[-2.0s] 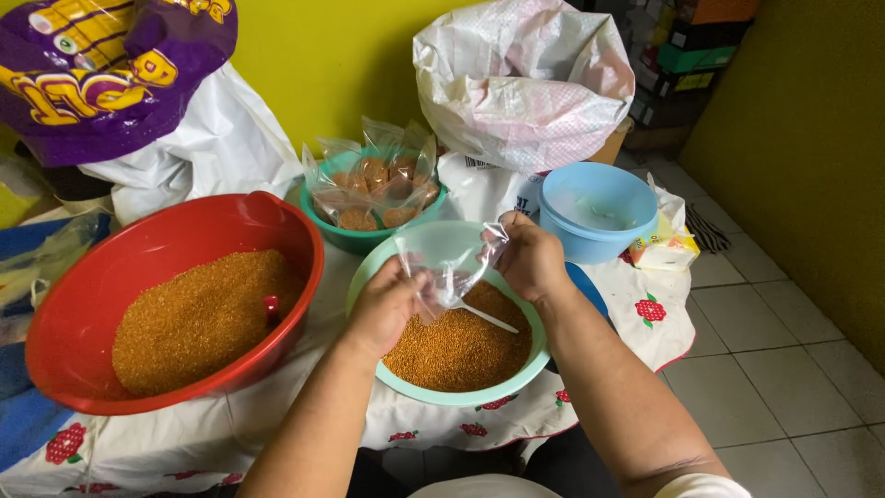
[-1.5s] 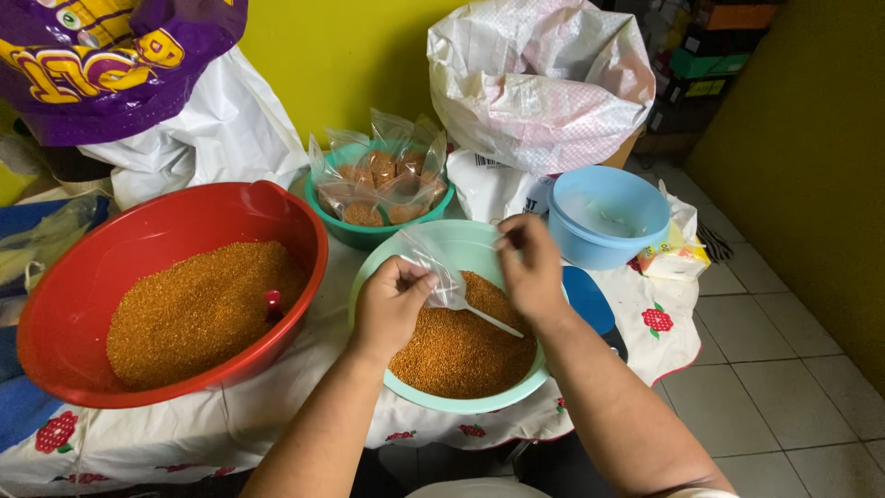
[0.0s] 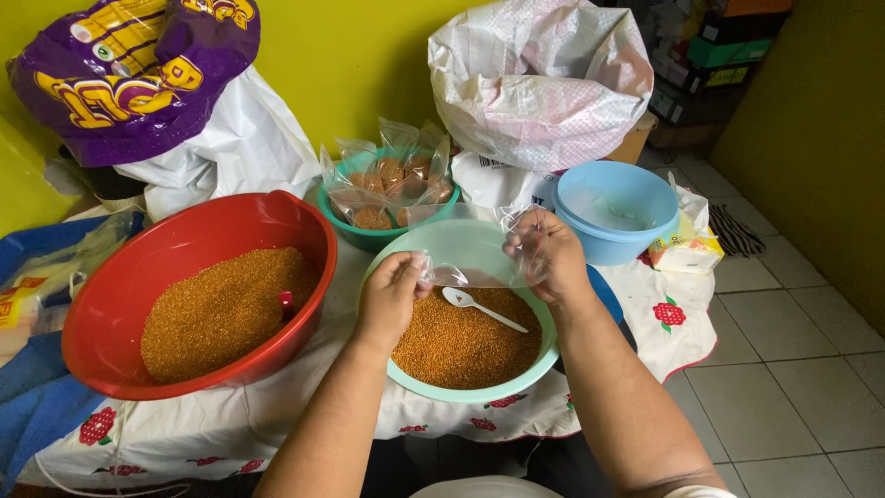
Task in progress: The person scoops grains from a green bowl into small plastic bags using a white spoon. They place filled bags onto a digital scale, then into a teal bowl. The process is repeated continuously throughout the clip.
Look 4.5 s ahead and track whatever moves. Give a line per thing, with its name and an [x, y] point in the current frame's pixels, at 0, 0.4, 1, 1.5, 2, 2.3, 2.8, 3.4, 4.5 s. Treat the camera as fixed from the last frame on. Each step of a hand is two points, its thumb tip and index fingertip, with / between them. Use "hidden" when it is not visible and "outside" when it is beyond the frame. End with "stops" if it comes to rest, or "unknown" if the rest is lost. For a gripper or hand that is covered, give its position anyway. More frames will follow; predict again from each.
small clear plastic bag: [477, 249] [483, 244] [484, 241] [496, 248] [515, 241] [500, 230] [487, 257] [421, 280] [428, 282]
left hand: [412, 261]/[416, 254] [424, 270]/[428, 270] [431, 284]/[435, 277] [431, 281]/[440, 277] [453, 300]/[464, 304] [439, 279]/[446, 294] [477, 300]/[470, 275] [435, 301]/[437, 292] [442, 309]/[426, 244]
right hand: [517, 230]/[518, 226] [529, 221]/[527, 214] [535, 222]/[535, 215] [550, 225]/[548, 233] [565, 203]/[559, 206] [548, 217]/[542, 208] [521, 254]/[503, 220] [462, 295]/[447, 275] [489, 305]/[486, 308]

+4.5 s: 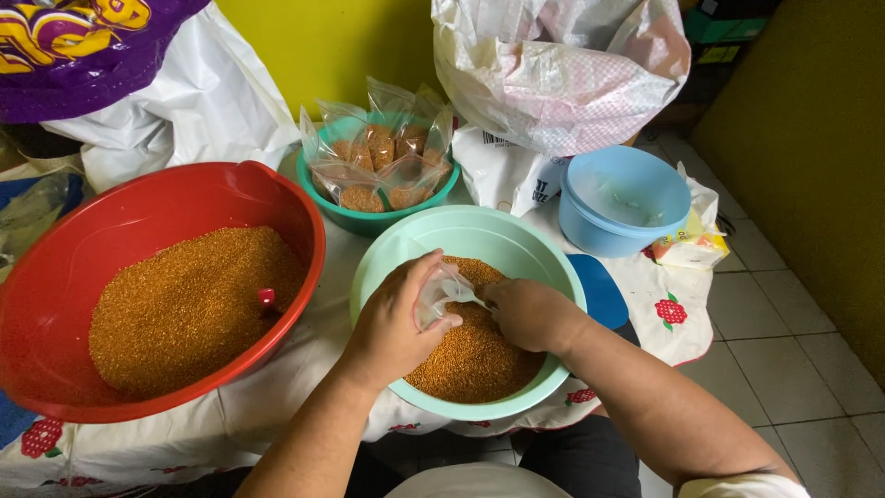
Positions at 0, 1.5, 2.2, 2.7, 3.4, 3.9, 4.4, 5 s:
small clear plastic bag: [440, 290] [426, 294] [418, 290] [413, 290] [464, 293] [477, 314] [471, 327] [477, 305]
white plastic spoon: [473, 297] [492, 267] [459, 279] [447, 283] [491, 323] [498, 316] [502, 302] hidden
left hand: [455, 321]/[439, 248] [438, 327]/[417, 246] [442, 321]/[409, 244] [441, 316]/[402, 245] [453, 325]/[472, 252] [475, 334]/[475, 276] [464, 383]/[460, 327] [457, 305]/[461, 302]
right hand: [497, 307]/[493, 309] [521, 268]/[517, 275] [484, 280]/[483, 288] [474, 280]/[456, 290] [511, 313]/[494, 317] [514, 311]/[502, 314] [515, 298]/[500, 292] [476, 358]/[468, 354]

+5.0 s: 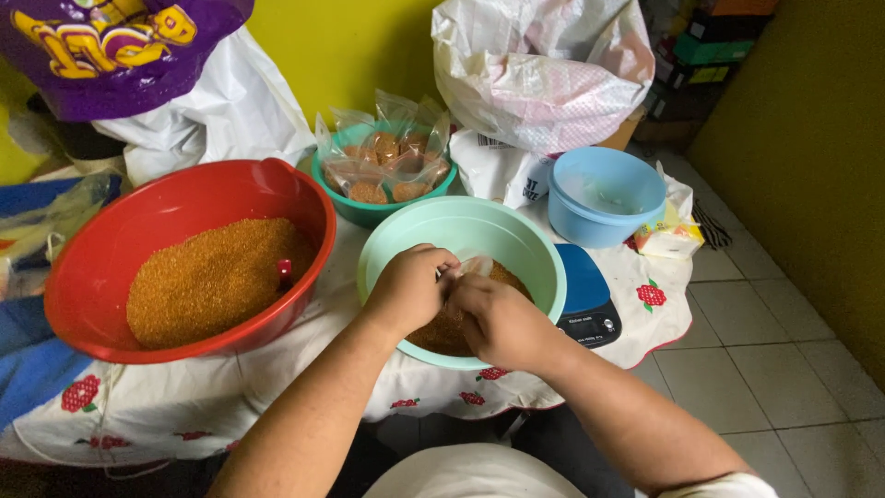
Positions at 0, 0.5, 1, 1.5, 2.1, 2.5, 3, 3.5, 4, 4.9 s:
small clear plastic bag: [466, 273] [481, 282] [470, 280] [475, 272] [493, 289] [491, 296] [483, 279] [468, 261] [454, 270] [450, 253]
left hand: [449, 274]/[453, 273] [468, 273]/[473, 268] [459, 291]/[466, 269] [437, 279]/[445, 269] [452, 282]/[467, 274] [444, 287]/[455, 281] [447, 308]/[448, 259] [463, 277]/[460, 268] [454, 267]/[449, 262] [426, 243]/[427, 243]
right hand: [464, 315]/[457, 311] [475, 326]/[474, 326] [491, 292]/[493, 281] [509, 270]/[515, 258] [493, 316]/[485, 312] [505, 315]/[482, 305] [513, 294]/[484, 293] [474, 302]/[470, 297] [464, 309]/[472, 312] [460, 282]/[454, 284]

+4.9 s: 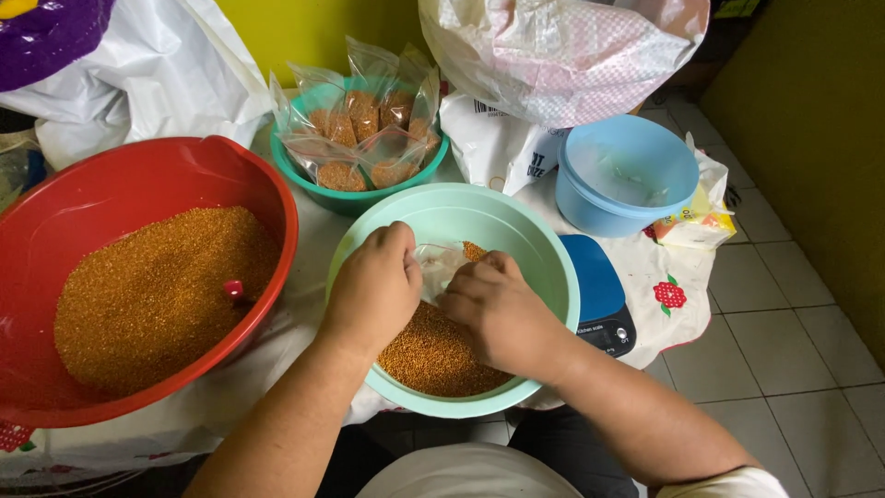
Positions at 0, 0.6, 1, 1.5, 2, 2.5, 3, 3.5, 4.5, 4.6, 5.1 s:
small clear plastic bag: [437, 268] [436, 285] [418, 284] [434, 296] [433, 292] [432, 281] [436, 284] [438, 293] stops
white plastic spoon: hidden [474, 306] [472, 290] [493, 316] [493, 321] [495, 309] [494, 325] [487, 329] [473, 322] [488, 327] [477, 354]
left hand: [405, 257]/[407, 255] [407, 300]/[426, 290] [386, 290]/[400, 281] [409, 312]/[423, 283] [417, 320]/[429, 277] [418, 313]/[431, 275] [417, 313]/[431, 281] [412, 309]/[436, 291] [419, 331]/[437, 287] [418, 329]/[436, 288] [412, 319]/[437, 282]
right hand: [449, 308]/[442, 309] [504, 329]/[499, 319] [517, 302]/[505, 299] [527, 317]/[512, 307] [521, 323]/[510, 320] [530, 305]/[518, 308] [521, 319]/[512, 319] [515, 325]/[504, 321] [508, 316]/[501, 309] [517, 323]/[510, 315] [499, 340]/[488, 341]

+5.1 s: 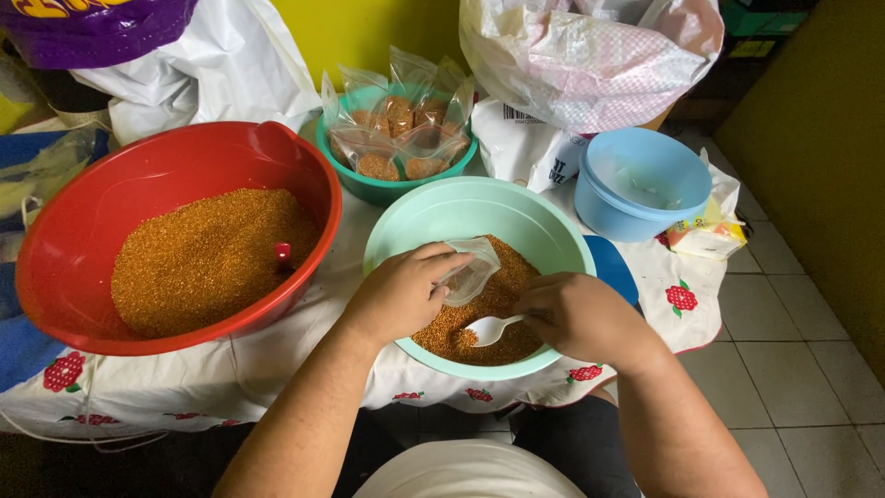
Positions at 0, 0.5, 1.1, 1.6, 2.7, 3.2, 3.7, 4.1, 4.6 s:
white plastic spoon: [503, 324] [518, 308] [507, 287] [517, 314] [509, 309] [522, 305] [511, 295] [540, 288] [513, 306]
right hand: [524, 313]/[513, 314] [542, 305]/[535, 301] [539, 291]/[529, 288] [539, 313]/[532, 309] [538, 307]/[524, 301] [549, 308]/[540, 298] [543, 303]/[531, 293] [570, 296]/[560, 285] [540, 307]/[529, 300]

